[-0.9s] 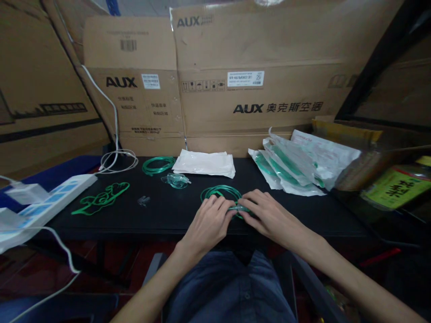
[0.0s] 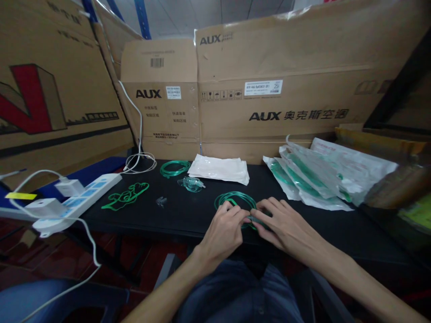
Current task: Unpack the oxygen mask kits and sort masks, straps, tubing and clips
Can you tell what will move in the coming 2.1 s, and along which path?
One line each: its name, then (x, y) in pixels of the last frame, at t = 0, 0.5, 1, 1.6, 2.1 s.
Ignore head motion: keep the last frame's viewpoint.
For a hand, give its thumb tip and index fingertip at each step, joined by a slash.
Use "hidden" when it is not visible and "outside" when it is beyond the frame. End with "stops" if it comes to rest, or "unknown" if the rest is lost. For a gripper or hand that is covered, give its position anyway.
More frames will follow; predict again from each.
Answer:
coiled green tubing: (235, 202) (235, 204) (236, 206) (237, 207) (234, 211)
clear green oxygen mask: (255, 219) (259, 220) (277, 231) (316, 214) (296, 201)
green elastic strap: hidden hidden (270, 243) (283, 207) (279, 199)
left hand: (240, 218)/(251, 219) (243, 216)/(250, 226) (248, 219)/(252, 223) (251, 227)/(240, 215) (237, 238)/(235, 227)
right hand: (257, 220)/(252, 219) (259, 223)/(254, 219) (266, 217)/(272, 232) (323, 195)/(318, 204) (286, 205)/(289, 187)

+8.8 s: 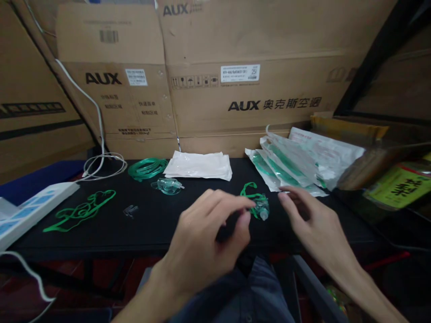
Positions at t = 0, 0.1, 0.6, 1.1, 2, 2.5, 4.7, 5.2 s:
clear green oxygen mask: (259, 207) (259, 207) (259, 203) (246, 202) (258, 189) (243, 188) hidden (261, 184)
green elastic strap: (250, 191) (250, 191) (247, 190) (241, 194) (235, 198) (224, 190) (87, 208) (87, 208)
right hand: (281, 198)/(279, 191) (271, 199)/(271, 193) (256, 201)/(255, 189) (240, 198)/(247, 197) (256, 184)/(256, 186) (243, 190)/(241, 184) unknown

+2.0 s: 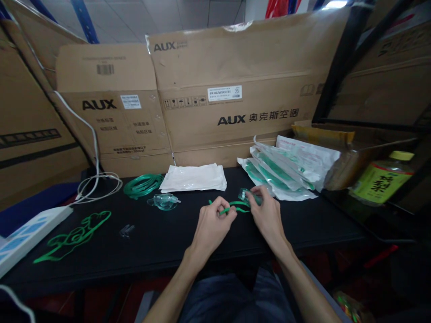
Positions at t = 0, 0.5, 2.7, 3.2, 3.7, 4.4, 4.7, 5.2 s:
clear green oxygen mask: (251, 196) (236, 197) hidden (249, 193) (243, 206) (232, 221) (229, 226) (227, 219)
green elastic strap: (230, 207) (219, 201) (82, 232) stops
left hand: (235, 211)/(232, 215) (235, 207)/(236, 216) (312, 301)/(325, 293) unknown
right hand: (249, 192)/(249, 194) (237, 199)/(235, 193) unknown

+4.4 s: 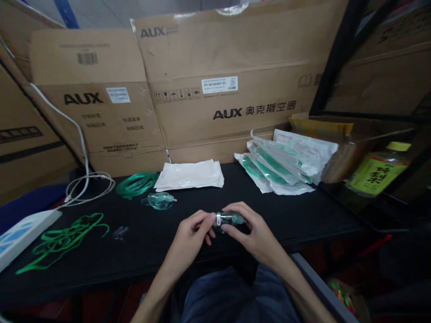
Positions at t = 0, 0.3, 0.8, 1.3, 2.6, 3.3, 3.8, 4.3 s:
clear green oxygen mask: (230, 219) (226, 223) (225, 216) (224, 219) (221, 216) (225, 220) (231, 223) (228, 222)
left hand: (218, 214)/(217, 231) (217, 217)/(220, 227) (212, 220)/(219, 218) (212, 222)/(215, 217) (217, 220)/(217, 223) (212, 219)/(210, 217) (216, 229)/(219, 213) (215, 229)/(217, 216)
right hand: (224, 225)/(222, 214) (226, 227)/(219, 216) (225, 224)/(218, 207) (221, 224)/(213, 214) (221, 219)/(211, 208) (221, 217)/(213, 216) (222, 218)/(222, 218) (225, 229)/(220, 221)

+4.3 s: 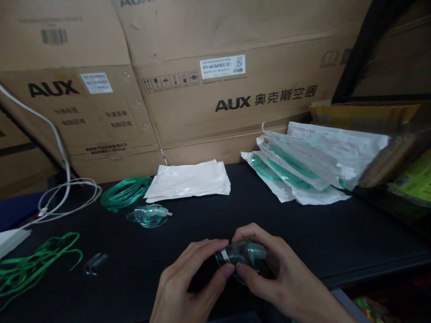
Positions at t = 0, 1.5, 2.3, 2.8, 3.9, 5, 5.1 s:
clear green oxygen mask: (244, 256) (246, 245) (242, 247) (242, 248) (160, 206) (151, 218) (151, 218)
metal nose clip: (224, 257) (92, 267) (93, 265) (93, 264) hidden hidden hidden
left hand: (224, 266)/(227, 247) (102, 275)/(106, 247) (106, 273)/(110, 261) (99, 279)/(92, 256) (142, 217)/(148, 208) (143, 220)/(147, 211) (142, 221)/(146, 212)
right hand: (239, 267)/(232, 253) (240, 247)/(237, 234) (236, 251)/(233, 235) (236, 253)/(233, 236) (156, 217)/(160, 202) (156, 225)/(146, 215) (157, 225)/(146, 213)

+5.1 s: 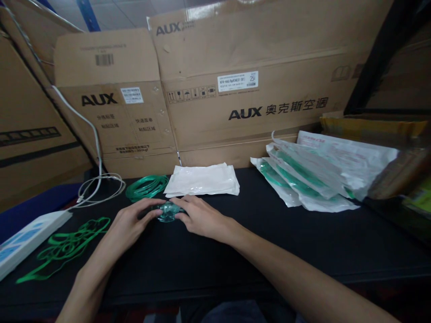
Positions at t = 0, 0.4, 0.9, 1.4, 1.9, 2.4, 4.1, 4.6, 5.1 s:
white and clear kit pouch: (308, 164) (308, 164) (308, 164) (308, 164) (308, 164) (316, 141) (239, 174) (226, 175) (213, 175)
oxygen mask with green tubing and strap: hidden hidden hidden hidden hidden hidden (245, 176) (252, 185) (270, 207)
left hand: (165, 211)/(166, 204) (164, 212)/(166, 204) (161, 208)/(162, 199) (200, 201)/(203, 207) (284, 200)/(283, 211) (266, 182)/(273, 191) (219, 167)/(234, 177) unknown
right hand: (176, 216)/(166, 205) (176, 215)/(166, 202) (174, 215)/(169, 193) (254, 193)/(248, 197) (332, 168)/(331, 154) (354, 105)/(342, 108) (263, 183)/(271, 186) (272, 192)/(275, 189) (294, 222)/(297, 214)

